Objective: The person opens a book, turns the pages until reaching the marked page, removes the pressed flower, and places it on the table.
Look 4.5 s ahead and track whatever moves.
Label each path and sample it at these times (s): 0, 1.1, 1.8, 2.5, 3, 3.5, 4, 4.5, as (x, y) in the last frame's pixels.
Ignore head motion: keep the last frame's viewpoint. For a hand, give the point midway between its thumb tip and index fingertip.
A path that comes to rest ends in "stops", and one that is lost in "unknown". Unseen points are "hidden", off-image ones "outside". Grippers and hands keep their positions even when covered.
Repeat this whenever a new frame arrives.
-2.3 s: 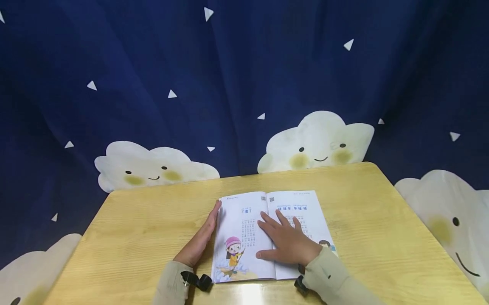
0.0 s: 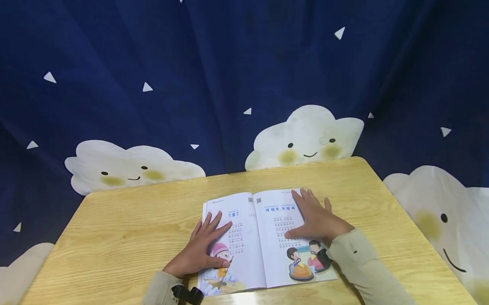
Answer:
right hand: (291, 211) (291, 210) (291, 211) (290, 204) (294, 189) (304, 185) (302, 190) (296, 197)

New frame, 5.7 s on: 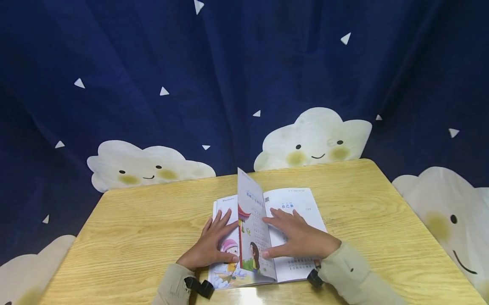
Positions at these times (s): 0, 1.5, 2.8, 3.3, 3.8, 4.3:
left hand: (242, 238) (220, 210) unknown
right hand: (266, 235) (258, 241) unknown

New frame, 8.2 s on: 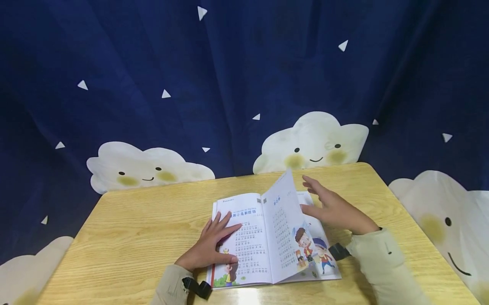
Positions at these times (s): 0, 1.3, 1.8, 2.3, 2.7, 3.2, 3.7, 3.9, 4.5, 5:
right hand: (302, 192) (258, 239) (257, 241) (256, 242) (255, 242) (256, 241) (279, 215) (291, 209) (293, 213) unknown

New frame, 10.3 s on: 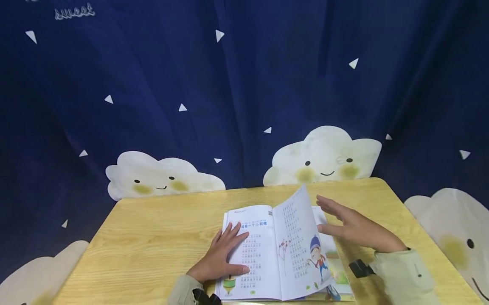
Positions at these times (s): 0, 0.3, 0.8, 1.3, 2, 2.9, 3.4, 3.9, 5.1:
left hand: (250, 249) (250, 248) (251, 249) (249, 249) (229, 221) (231, 221) (237, 227) (247, 241) (251, 249)
right hand: (318, 211) (308, 223) (288, 240) (276, 245) (266, 253) (263, 256) (262, 256) unknown

